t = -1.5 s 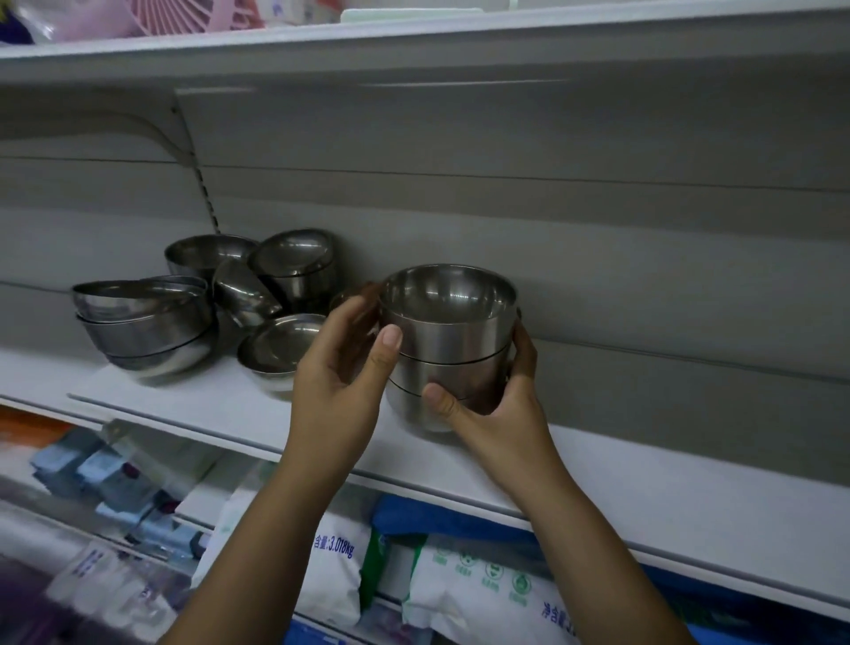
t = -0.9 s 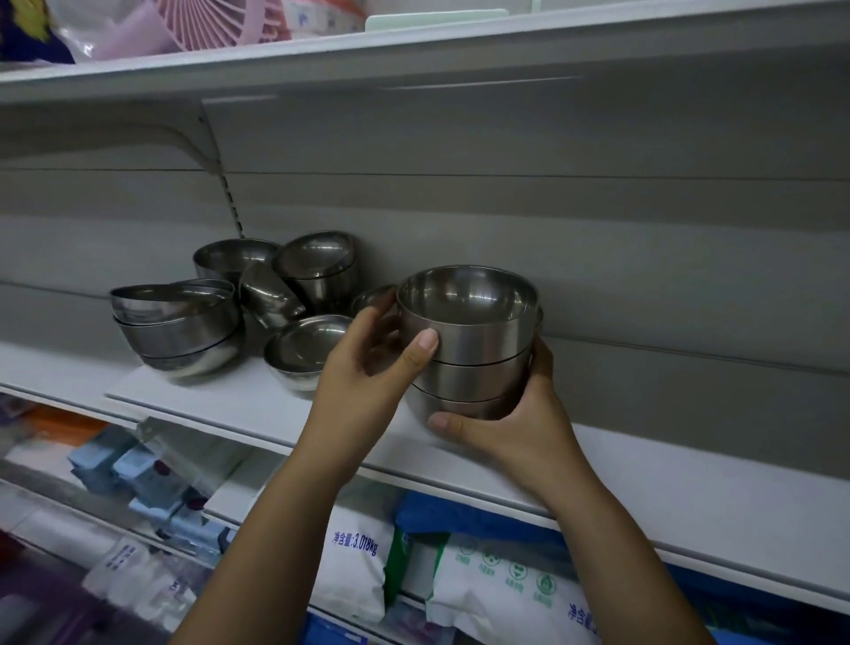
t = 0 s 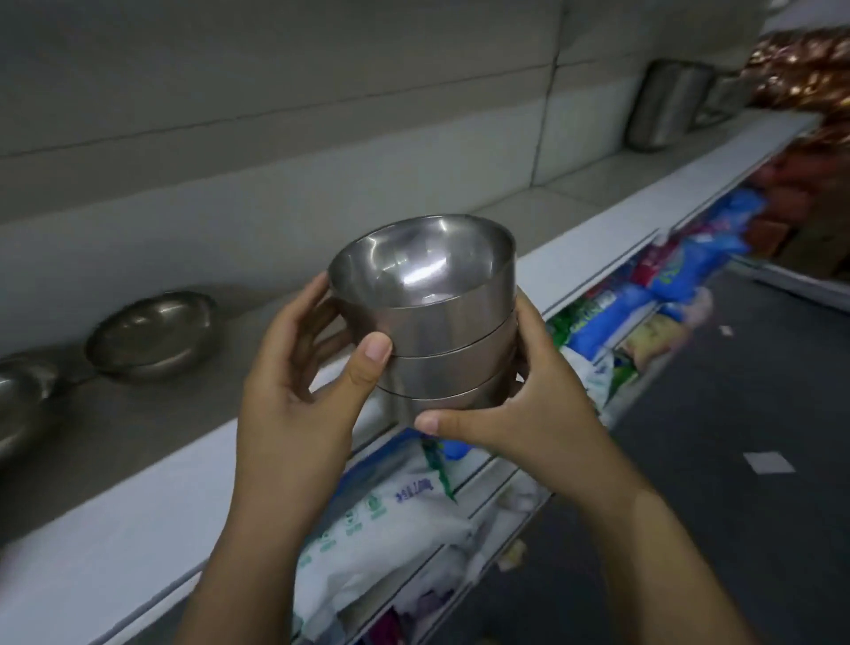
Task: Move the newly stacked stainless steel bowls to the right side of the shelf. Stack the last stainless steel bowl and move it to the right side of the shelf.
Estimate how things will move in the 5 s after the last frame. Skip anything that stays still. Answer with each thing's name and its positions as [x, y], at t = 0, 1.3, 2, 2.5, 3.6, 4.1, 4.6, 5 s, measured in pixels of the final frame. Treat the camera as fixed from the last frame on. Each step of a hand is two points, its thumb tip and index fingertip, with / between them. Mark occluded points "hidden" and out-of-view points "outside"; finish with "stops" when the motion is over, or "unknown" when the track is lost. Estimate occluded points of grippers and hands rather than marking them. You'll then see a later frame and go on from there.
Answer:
stack of three deep steel bowls: [428, 319] [827, 246] [778, 160] [679, 152] [606, 135] stops
left hand: [382, 345]/[339, 273] outside [820, 113]/[790, 91] [731, 104]/[705, 79] [659, 131]/[653, 108] [661, 136]/[649, 116] [665, 180]/[640, 156] [663, 245]/[611, 223]
right hand: [427, 428]/[471, 286] outside [794, 178]/[835, 126] [711, 165]/[726, 122] [648, 155]/[645, 125] [655, 156]/[648, 121] [671, 184]/[657, 156] [648, 229]/[618, 195]

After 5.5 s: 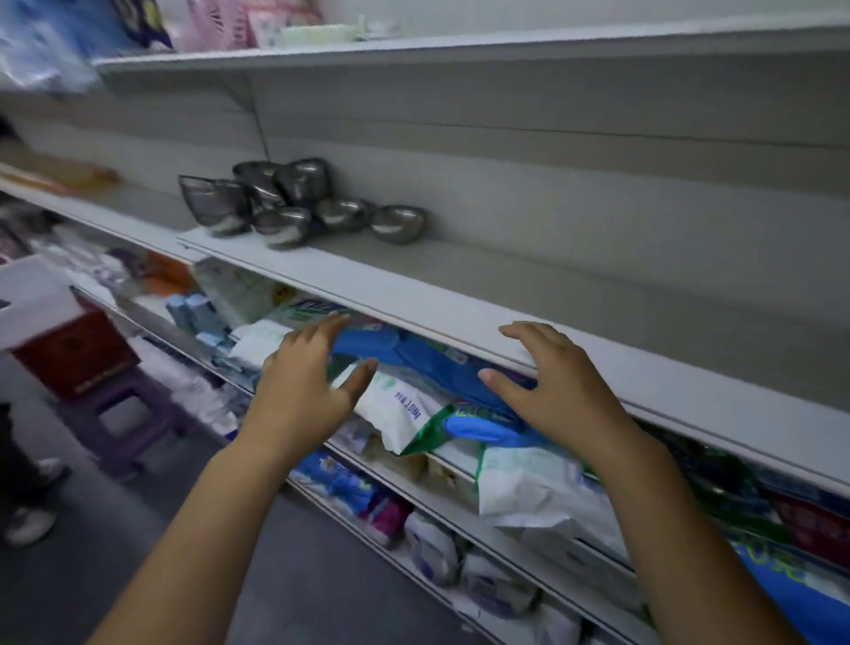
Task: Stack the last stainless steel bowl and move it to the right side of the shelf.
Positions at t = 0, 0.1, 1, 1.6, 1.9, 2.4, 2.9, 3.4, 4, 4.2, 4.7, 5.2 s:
shallow steel bowl: [398, 223] [398, 223] [398, 223] [394, 222] [394, 221] [314, 211] [302, 224] [297, 223] [297, 223] [294, 228] [303, 232] [314, 227]
shallow steel bowl: [344, 214] [344, 214] [344, 214] [344, 214] [344, 214] [344, 214] [344, 214] [342, 207] [333, 181] [291, 190] [299, 204] [315, 204]
left hand: [375, 358]/[348, 316] [358, 344]/[328, 307] [300, 243]/[265, 228] [288, 224]/[252, 202] [277, 225]/[252, 201] [264, 221]/[262, 201] [267, 222]/[266, 205] [271, 224]/[272, 211] [273, 226]/[266, 213] [274, 223]/[257, 205] [258, 205]/[273, 200] [271, 188]/[264, 168]
right hand: [484, 371]/[499, 330] [461, 354]/[473, 317] [352, 262]/[365, 238] [357, 223]/[406, 202] [362, 222]/[392, 209] [288, 216]/[320, 194] [291, 216]/[317, 195] [349, 208]/[360, 205] [341, 187]/[346, 193] [297, 193]/[309, 193] [290, 211]/[309, 188] [303, 217]/[324, 189]

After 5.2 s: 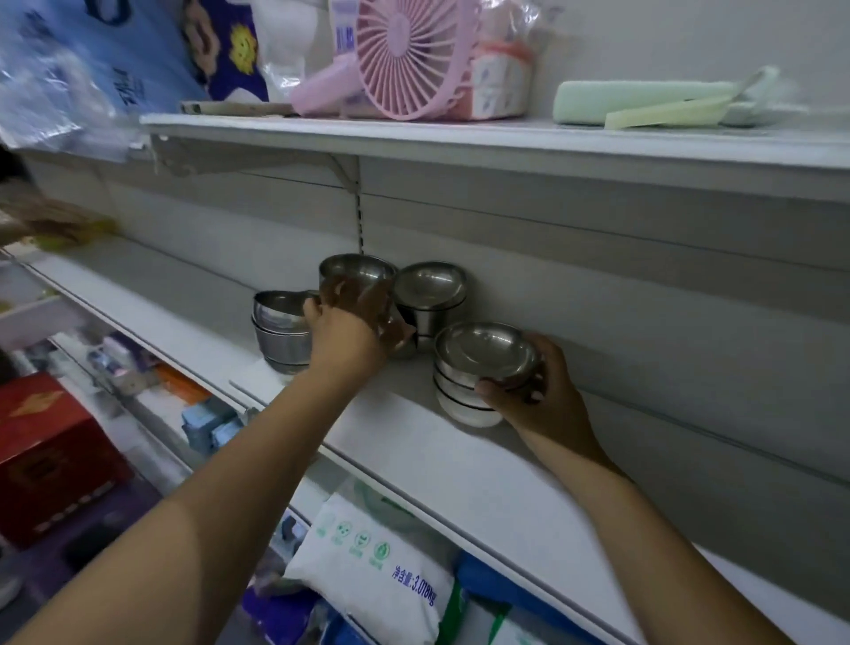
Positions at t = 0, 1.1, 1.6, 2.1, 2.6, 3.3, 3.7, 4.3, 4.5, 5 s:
shallow steel bowl: [471, 410] [495, 413] [495, 414] [511, 422] [538, 404] [525, 399] [529, 400] [530, 399] [517, 397] [521, 422]
shallow steel bowl: [474, 391] [497, 394] [494, 395] [511, 401] [540, 389] [528, 385] [529, 387] [531, 387] [523, 387] [534, 409]
shallow steel bowl: [485, 356] [508, 359] [514, 369] [522, 386] [546, 375] [538, 369] [536, 371] [536, 373] [531, 372] [536, 389]
shallow steel bowl: [390, 319] [392, 339] [489, 319] [516, 342] [547, 337] [540, 334] [543, 349] [536, 362] [535, 361] [557, 379]
shallow steel bowl: [430, 285] [430, 285] [430, 285] [430, 285] [436, 287] [453, 272] [524, 298] [537, 323] [539, 323] [584, 346]
left hand: [407, 323]/[396, 288] [422, 336]/[393, 312] [495, 345]/[457, 313] [463, 319]/[463, 313] [456, 311]/[443, 309] [463, 281]/[458, 282] [525, 324]/[524, 321] [524, 345]/[495, 296] [521, 347]/[490, 297] [527, 353]/[522, 309]
right hand: [479, 391]/[512, 340] [495, 390]/[528, 342] [509, 395]/[553, 330] [505, 409]/[575, 327] [516, 404]/[595, 334] [525, 382]/[591, 327] [560, 355]/[583, 324] [562, 358]/[580, 334] [519, 396]/[576, 336] [542, 431]/[607, 355]

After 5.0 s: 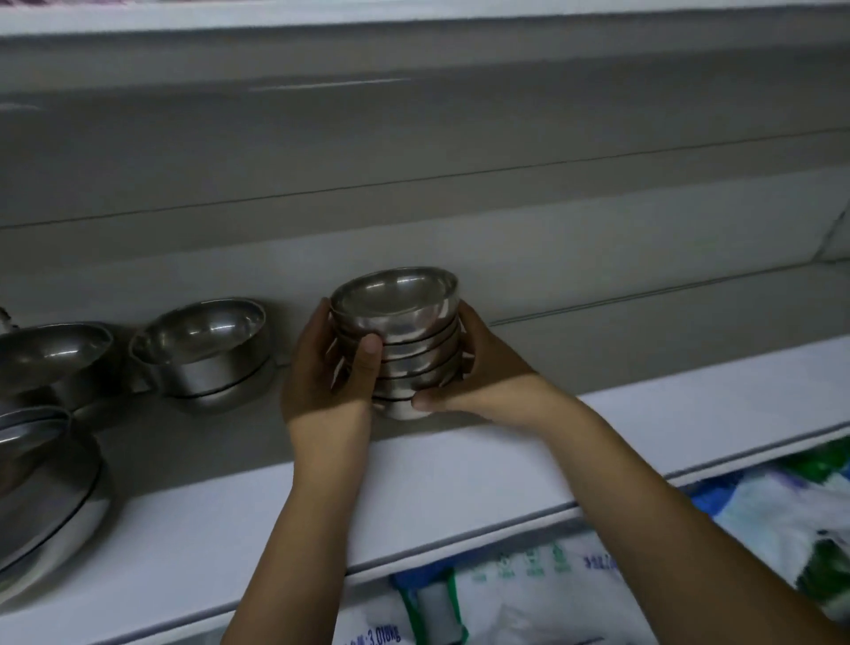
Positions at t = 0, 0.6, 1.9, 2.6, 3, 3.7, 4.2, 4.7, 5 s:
shallow steel bowl: [402, 406] outside outside outside outside outside outside outside outside
shallow steel bowl: [402, 386] outside outside outside outside outside outside outside outside
shallow steel bowl: [402, 366] outside outside outside outside outside outside outside outside
shallow steel bowl: [401, 346] outside outside outside outside outside outside stops
shallow steel bowl: [396, 303] outside outside outside outside outside outside stops
left hand: [374, 335]/[336, 294] outside outside outside outside outside outside outside outside
right hand: [417, 401]/[428, 300] outside outside outside outside outside outside outside outside

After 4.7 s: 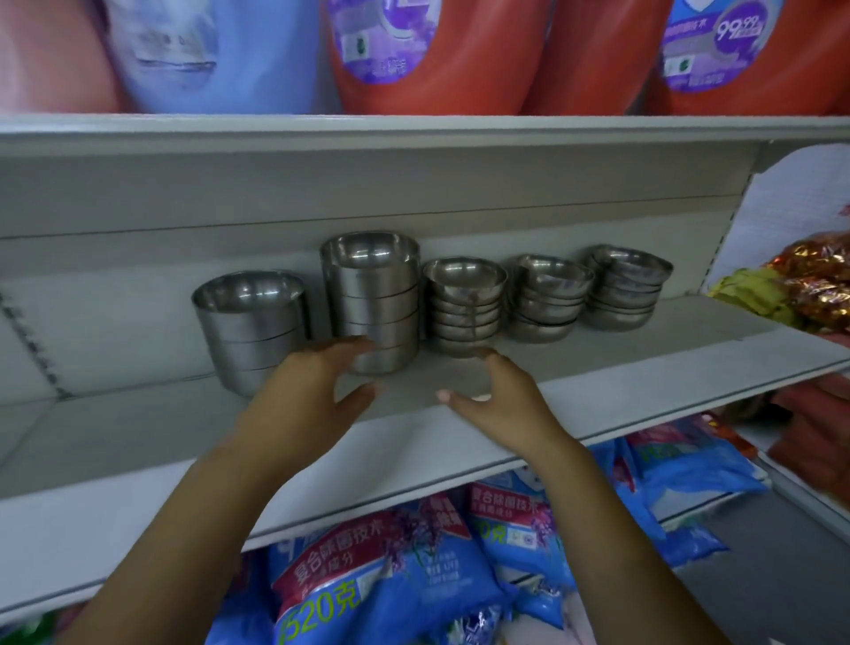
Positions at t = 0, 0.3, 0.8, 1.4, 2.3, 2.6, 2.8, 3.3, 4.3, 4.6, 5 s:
left hand: [376, 389]/[373, 341] [100, 496]/[85, 435] outside unknown
right hand: [437, 390]/[467, 352] [243, 459]/[280, 404] outside unknown

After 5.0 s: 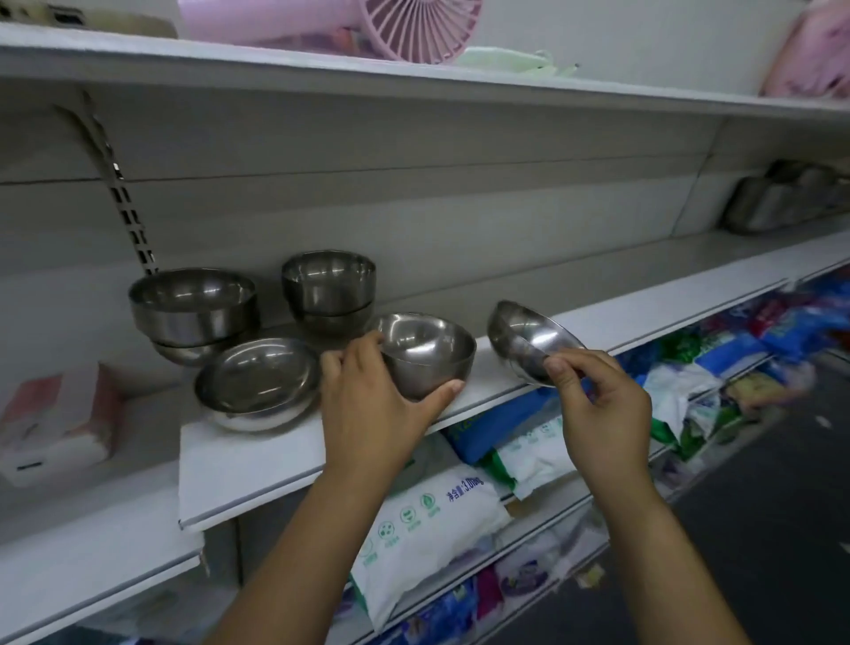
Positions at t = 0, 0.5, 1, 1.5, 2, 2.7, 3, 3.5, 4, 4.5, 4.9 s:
shallow steel bowl: [534, 343] [523, 330] [328, 327] [256, 368] [272, 364] [279, 362] [297, 355] [305, 351] [307, 349] [280, 348] [280, 349]
deep steel bowl: [421, 354] [417, 333] stops
deep steel bowl: [328, 282] [328, 282] [328, 282] [328, 282] [323, 283] [363, 249] [454, 249] [488, 297] [483, 288] [499, 297] [499, 297]
shallow steel bowl: [333, 323] [333, 323] [333, 323] [333, 323] [333, 323] [333, 323] [333, 323] [333, 323] [333, 323] [326, 303] [327, 307]
left hand: [460, 381]/[383, 336] [416, 370]/[382, 341] [165, 357]/[158, 354] [170, 348]/[214, 341] [185, 340]/[219, 337] [306, 379]/[227, 320] [331, 386]/[251, 319] [343, 384]/[274, 328] [346, 380]/[274, 322] [322, 385]/[242, 317] [321, 384]/[243, 321]
right hand: [550, 364]/[544, 360] [544, 353]/[539, 347] [347, 358]/[340, 351] [265, 400]/[261, 393] [306, 300]/[313, 290] [365, 270]/[363, 267] [465, 280]/[456, 279] [496, 315]/[488, 313] [464, 291]/[459, 287] [334, 315]/[331, 304] [327, 293]/[346, 298]

